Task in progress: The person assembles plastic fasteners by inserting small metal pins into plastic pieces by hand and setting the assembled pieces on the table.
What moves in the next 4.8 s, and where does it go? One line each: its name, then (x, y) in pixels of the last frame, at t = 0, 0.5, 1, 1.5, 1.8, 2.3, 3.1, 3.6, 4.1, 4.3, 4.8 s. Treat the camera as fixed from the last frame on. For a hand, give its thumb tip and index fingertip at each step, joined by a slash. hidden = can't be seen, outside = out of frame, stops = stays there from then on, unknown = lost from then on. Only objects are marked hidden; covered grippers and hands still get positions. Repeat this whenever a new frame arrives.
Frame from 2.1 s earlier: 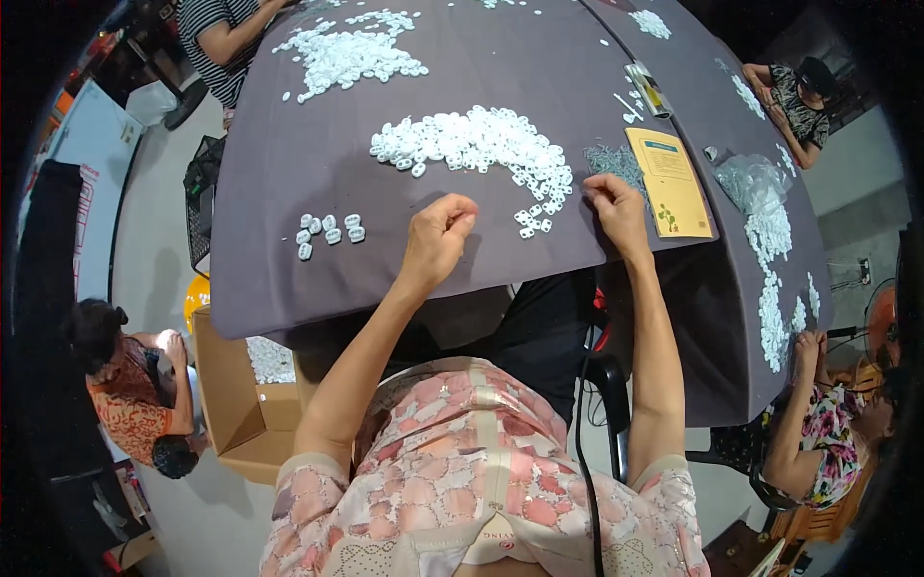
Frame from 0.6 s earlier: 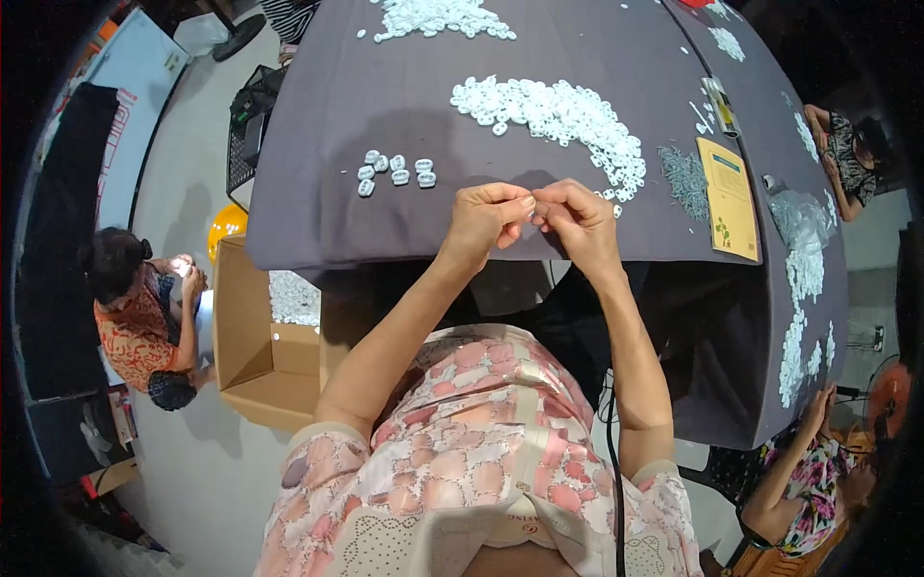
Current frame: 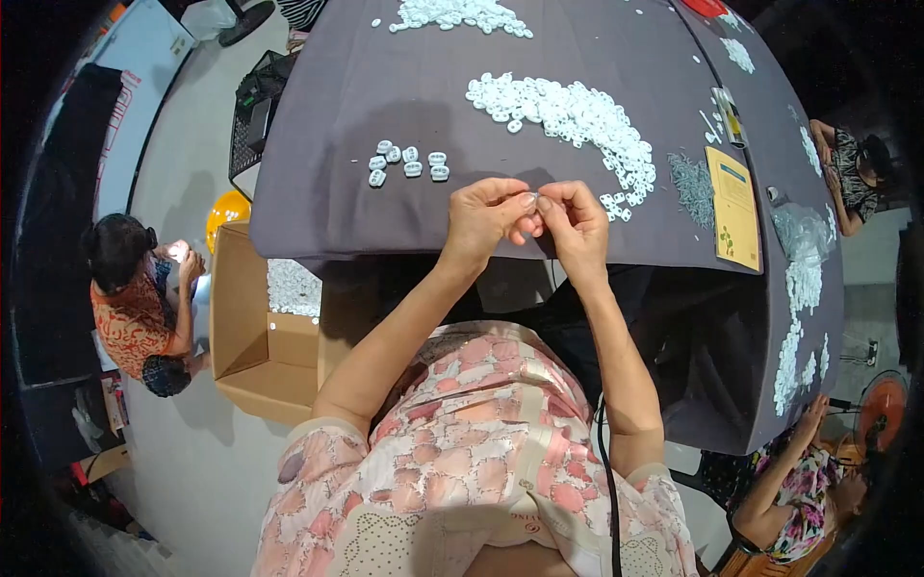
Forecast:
left hand: (527, 197)/(530, 190) (527, 200)/(535, 199) (528, 204)/(534, 204) (527, 206)/(532, 206) (527, 205)/(532, 205) (528, 202)/(532, 200) (538, 203)/(544, 206) (541, 204)/(546, 207) (540, 203)/(545, 207) (541, 203)/(546, 207) (541, 197)/(546, 200)

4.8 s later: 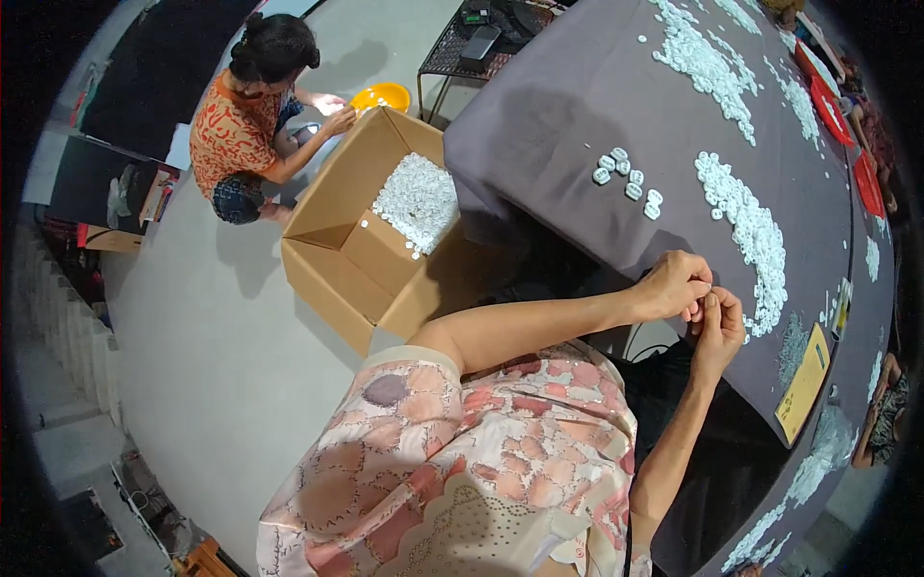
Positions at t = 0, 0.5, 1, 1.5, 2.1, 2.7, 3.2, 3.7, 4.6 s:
left hand: (705, 284)/(705, 288) (704, 285)/(704, 289) (703, 285)/(703, 290) (703, 286)/(705, 291) (703, 288)/(702, 294) (691, 265)/(693, 268) (683, 237)/(683, 241) (687, 241)/(686, 244) (688, 248)/(688, 250)
right hand: (713, 294)/(708, 293) (714, 294)/(709, 292) (712, 294)/(709, 288) (714, 296)/(711, 289) (714, 295)/(709, 293) (705, 287)/(705, 273) (720, 231)/(720, 221) (717, 219)/(720, 215) (708, 259)/(704, 248)

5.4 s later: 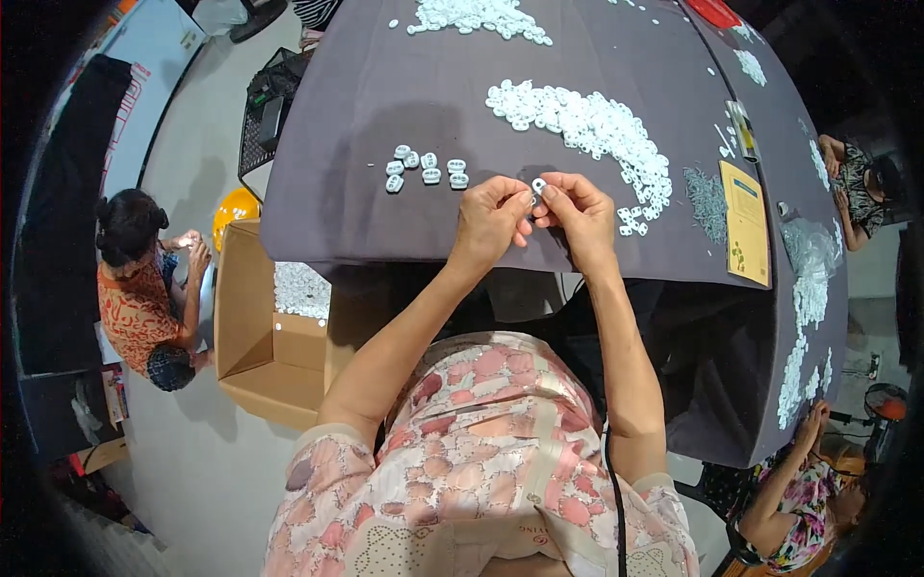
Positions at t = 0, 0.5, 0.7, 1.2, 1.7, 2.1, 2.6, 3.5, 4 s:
white oval plastic fastener shell: (539, 186) (532, 190) (533, 189) (547, 198) (551, 205) (555, 210) hidden hidden (544, 209)
left hand: (529, 192)/(533, 196) (524, 192)/(531, 197) (524, 190)/(534, 193) (527, 196)/(535, 193) (541, 211)/(539, 204) (547, 210)/(544, 208) (554, 211)/(549, 211) (553, 210)/(547, 211) (536, 205)/(532, 204)
right hand: (547, 187)/(540, 176) (541, 191)/(535, 184) (539, 193)/(533, 183) (550, 202)/(547, 192) (561, 216)/(552, 203) (565, 215)/(559, 206) (570, 215)/(567, 208) (568, 212)/(565, 206) (549, 219)/(550, 198)

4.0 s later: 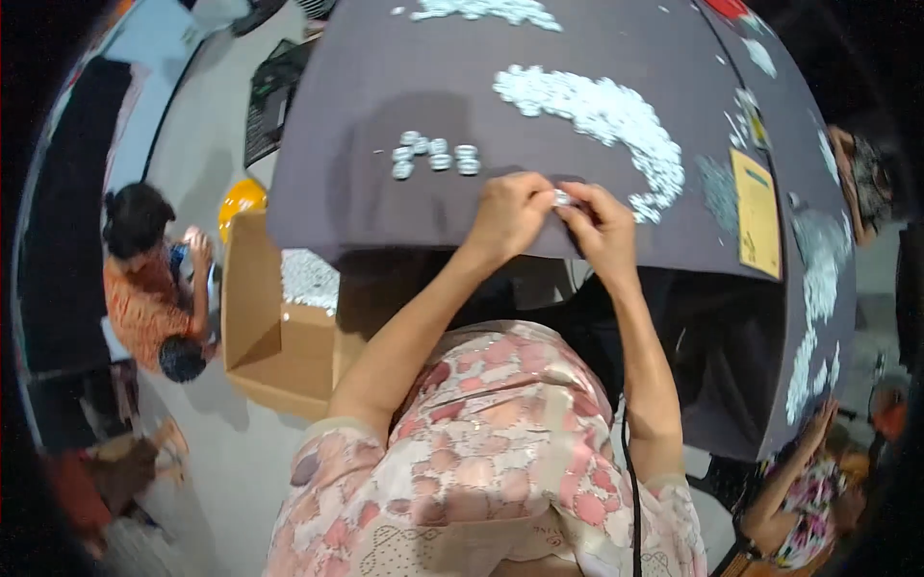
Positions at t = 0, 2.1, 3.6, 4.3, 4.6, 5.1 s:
small white plastic insert: hidden hidden hidden (624, 203) (621, 196) (606, 204)
left hand: (553, 194)/(549, 192) (459, 157)/(463, 151) (507, 177)/(518, 169) (613, 199)/(624, 198) (614, 199)/(623, 195) (602, 202)/(607, 198)
right hand: (567, 208)/(567, 187) (562, 212)/(562, 198) (709, 222)/(709, 217) (682, 224)/(679, 217) (681, 219)/(678, 213) (650, 209)/(645, 204)

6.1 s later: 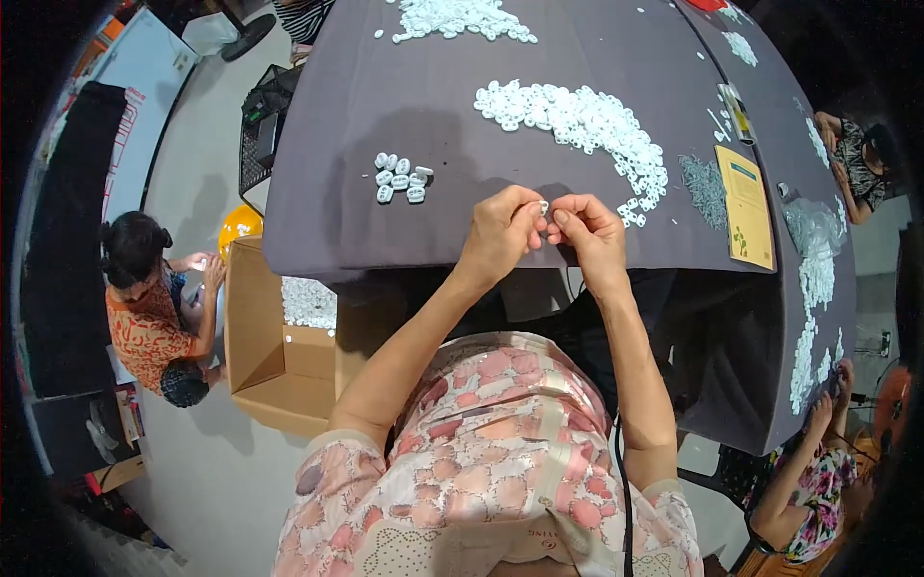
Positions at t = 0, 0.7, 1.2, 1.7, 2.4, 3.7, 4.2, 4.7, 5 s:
small white plastic insert: (543, 208) (543, 211) (544, 213) (546, 211) (523, 191) stops
small metal pin: (550, 213) (546, 215) (547, 218) (540, 205) (529, 187) (526, 181) (528, 183) hidden hidden
left hand: (539, 207)/(542, 207) (538, 205)/(544, 210) (539, 209)/(543, 214) (542, 207)/(546, 210) (520, 189)/(525, 191) (518, 184)/(523, 185) stops
right hand: (558, 211)/(551, 205) (552, 213)/(550, 200) (551, 215)/(550, 205) (555, 214)/(556, 199) (569, 167)/(565, 158) (565, 192)/(561, 187) (544, 178)/(541, 168) stops

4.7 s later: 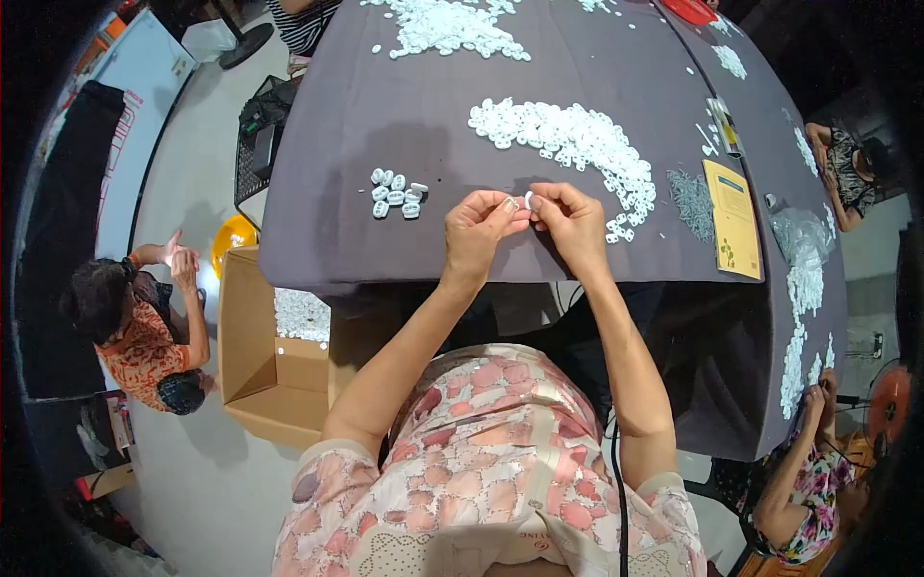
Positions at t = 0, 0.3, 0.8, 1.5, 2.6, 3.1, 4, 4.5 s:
white oval plastic fastener shell: (528, 199) (533, 194) (533, 200) (529, 203) (553, 232) stops
left hand: (508, 200)/(514, 200) (512, 201)/(517, 200) (516, 205)/(519, 207) (521, 208)/(525, 208) (546, 233)/(547, 223) (545, 234)/(545, 227) (547, 234)/(537, 239) (543, 226)/(539, 228)
right hand: (535, 201)/(531, 192) (537, 197)/(532, 187) (540, 200)/(534, 189) (535, 206)/(531, 193) (566, 236)/(559, 225) (564, 237)/(556, 226) (560, 238)/(556, 230) (554, 242)/(558, 223)

